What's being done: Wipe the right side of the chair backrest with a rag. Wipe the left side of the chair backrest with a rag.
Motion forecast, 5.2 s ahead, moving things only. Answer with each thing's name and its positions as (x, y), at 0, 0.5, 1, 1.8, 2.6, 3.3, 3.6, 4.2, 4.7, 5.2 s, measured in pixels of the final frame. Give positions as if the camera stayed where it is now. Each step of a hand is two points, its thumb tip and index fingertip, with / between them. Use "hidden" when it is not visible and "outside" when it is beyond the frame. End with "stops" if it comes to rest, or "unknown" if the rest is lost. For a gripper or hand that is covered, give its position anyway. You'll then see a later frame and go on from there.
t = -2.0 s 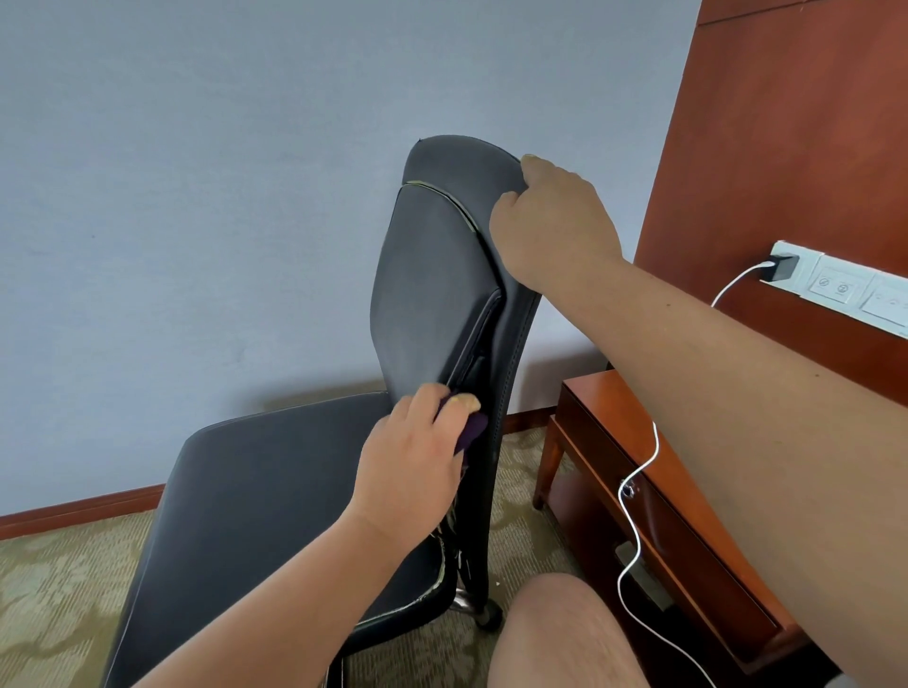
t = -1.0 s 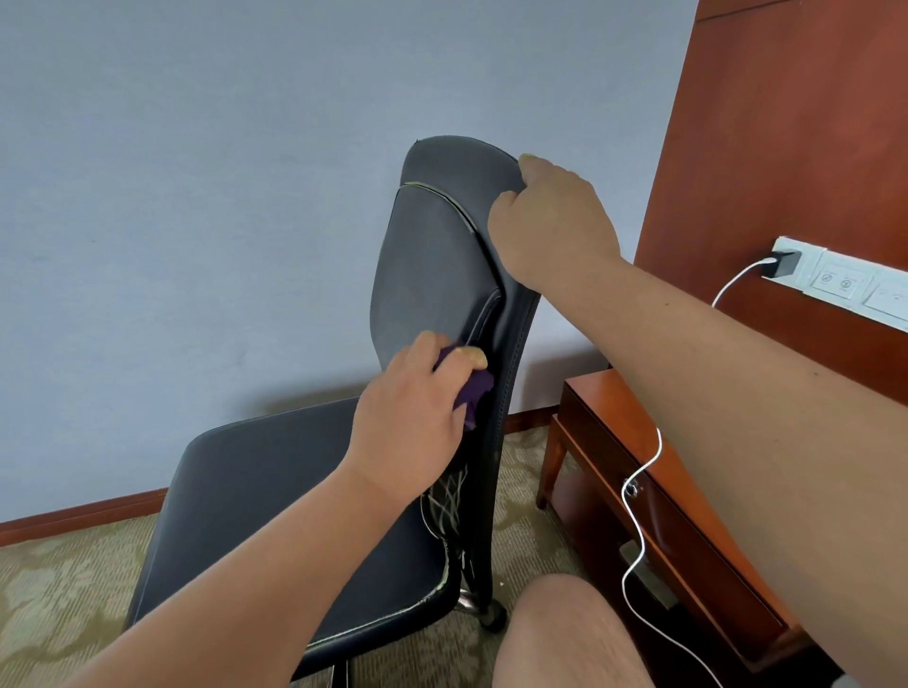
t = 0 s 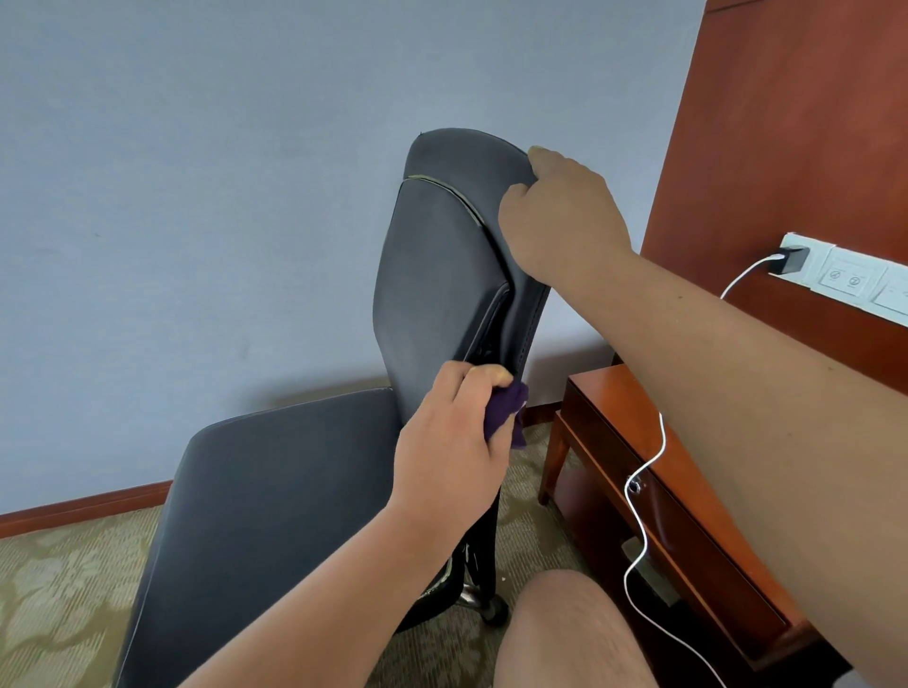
purple rag: (504, 406) (499, 479) (475, 449) (465, 457) (480, 435) (473, 406) (467, 441) (421, 335) (556, 166) (527, 194)
left hand: (507, 412)/(505, 378) (490, 499)/(500, 461) (463, 481)/(478, 434) (454, 481)/(475, 447) (474, 448)/(488, 418) (466, 421)/(469, 391) (459, 458)/(465, 431) (449, 284)/(430, 253) (500, 131)/(527, 125) (493, 281)/(486, 233)
right hand: (535, 201)/(531, 204) (535, 200)/(534, 201) (538, 200)/(531, 202) (544, 208)/(538, 204) (544, 192)/(545, 189) (546, 182)/(552, 179) (539, 179)/(539, 186) (522, 210)/(529, 174) (543, 161)/(588, 177) (499, 157)/(511, 129)

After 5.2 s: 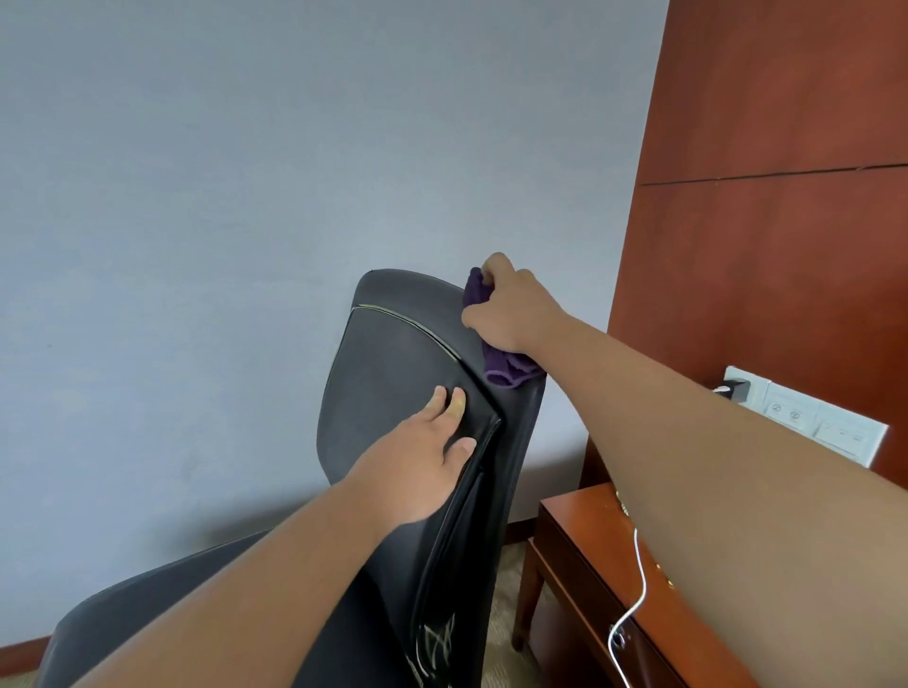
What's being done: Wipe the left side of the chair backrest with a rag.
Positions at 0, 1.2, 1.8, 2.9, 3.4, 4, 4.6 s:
purple rag: (499, 348) (510, 437) (507, 370) (466, 446) (498, 376) (483, 452) (476, 507)
left hand: (467, 433)/(461, 382) (468, 447)/(457, 391) (453, 458)/(435, 417) (378, 520)/(387, 507) (373, 519)/(384, 506) (408, 538)/(413, 513) (424, 550)/(413, 502)
right hand: (474, 315)/(484, 291) (459, 376)/(464, 353) (491, 363)/(508, 353) (423, 476)/(416, 458) (464, 422)/(464, 398) (480, 451)/(472, 420) (487, 481)/(490, 445)

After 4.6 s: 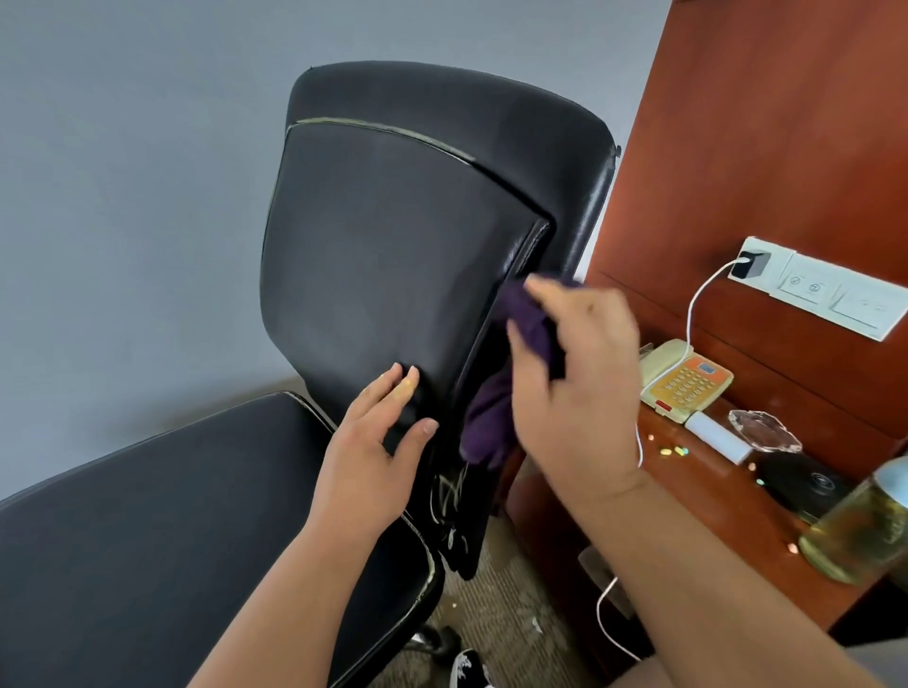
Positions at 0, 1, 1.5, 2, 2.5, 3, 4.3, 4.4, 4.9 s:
purple rag: (508, 363) (516, 354) (586, 221) (520, 384) (507, 402) (489, 460) (467, 504) (460, 519) (452, 504)
left hand: (429, 421)/(413, 367) (433, 419)/(416, 363) (432, 416)/(415, 360) (433, 413)/(417, 359) (434, 413)/(416, 357) (414, 435)/(399, 378) (417, 440)/(368, 400) stops
right hand: (524, 330)/(530, 282) (524, 362)/(523, 324) (625, 157)/(649, 123) (524, 367)/(522, 358) (511, 420)/(499, 368) (489, 446)/(493, 405) (466, 482)/(471, 448) (459, 497)/(462, 464) (450, 488)/(456, 447)

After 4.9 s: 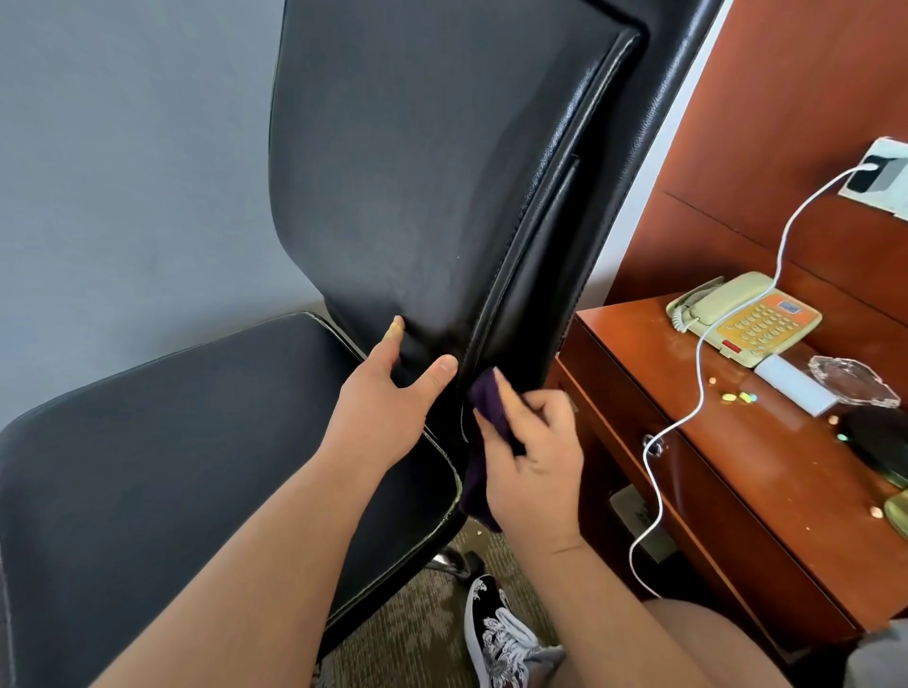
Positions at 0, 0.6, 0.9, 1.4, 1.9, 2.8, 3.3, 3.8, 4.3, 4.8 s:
purple rag: (484, 433) (476, 441) (502, 382) (483, 411) (484, 396) (460, 351) (512, 379) (472, 450) (465, 454) (456, 463)
right hand: (482, 415)/(491, 369) (469, 430)/(473, 384) (505, 345)/(529, 295) (487, 401)/(479, 355) (480, 381)/(485, 341) (464, 370)/(453, 316) (513, 383)/(515, 330) (474, 434)/(480, 402) (460, 429)/(477, 403) (471, 425)/(475, 425)

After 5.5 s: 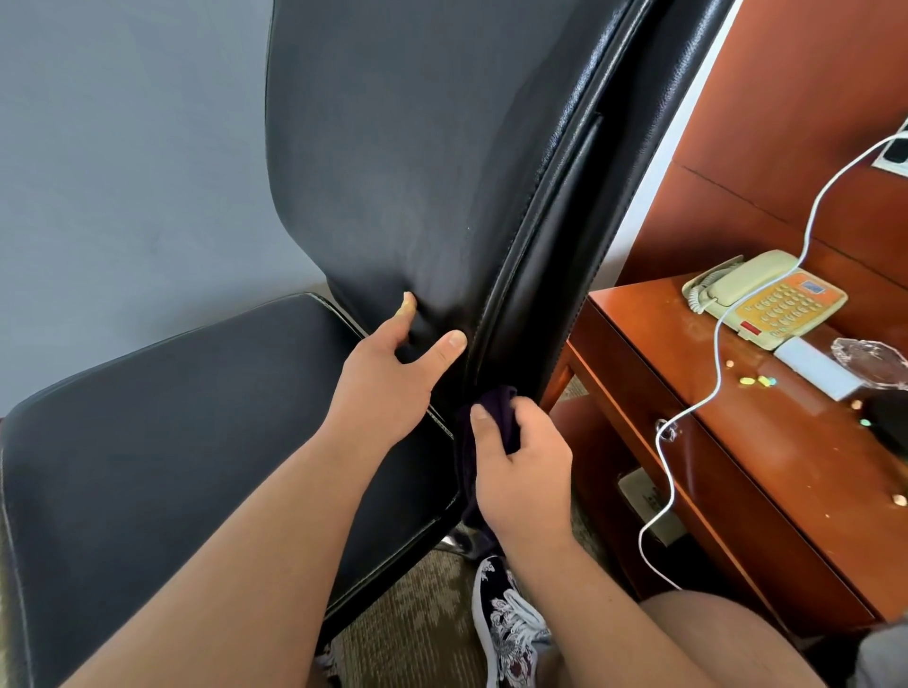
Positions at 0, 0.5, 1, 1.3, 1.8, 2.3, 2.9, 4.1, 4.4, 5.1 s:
purple rag: (480, 443) (486, 431) (463, 463) (463, 467) (482, 450) (484, 465) (482, 476) (477, 432) (480, 466) (489, 434)
left hand: (461, 332)/(407, 282) (454, 331)/(401, 284) (448, 338)/(409, 309) (460, 383)/(426, 375) (469, 379)/(426, 409) (472, 375)/(429, 406) (471, 370)/(432, 404) stops
right hand: (481, 408)/(481, 419) (468, 420)/(481, 431) (468, 424)/(484, 440) (471, 432)/(485, 442) (494, 412)/(493, 405) (510, 394)/(495, 408) (492, 419)/(484, 421) (472, 408)/(467, 410) (493, 421)/(490, 418) (502, 394)/(496, 393)

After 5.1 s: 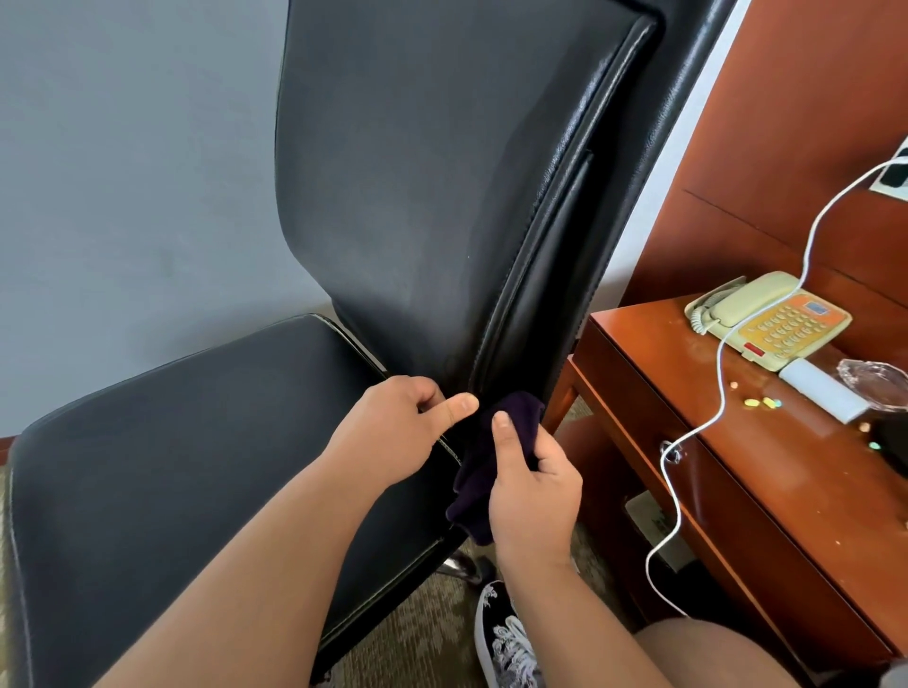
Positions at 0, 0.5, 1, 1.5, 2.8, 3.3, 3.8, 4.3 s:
purple rag: (490, 457) (493, 478) (488, 508) (503, 460) (500, 498) (494, 470) (483, 493) (484, 513)
right hand: (502, 417)/(496, 416) (499, 434)/(500, 428) (497, 466)/(502, 462) (497, 452)/(495, 448) (498, 493)/(498, 486) (484, 460)/(498, 453) (482, 461)/(489, 479) (488, 472)/(496, 491)

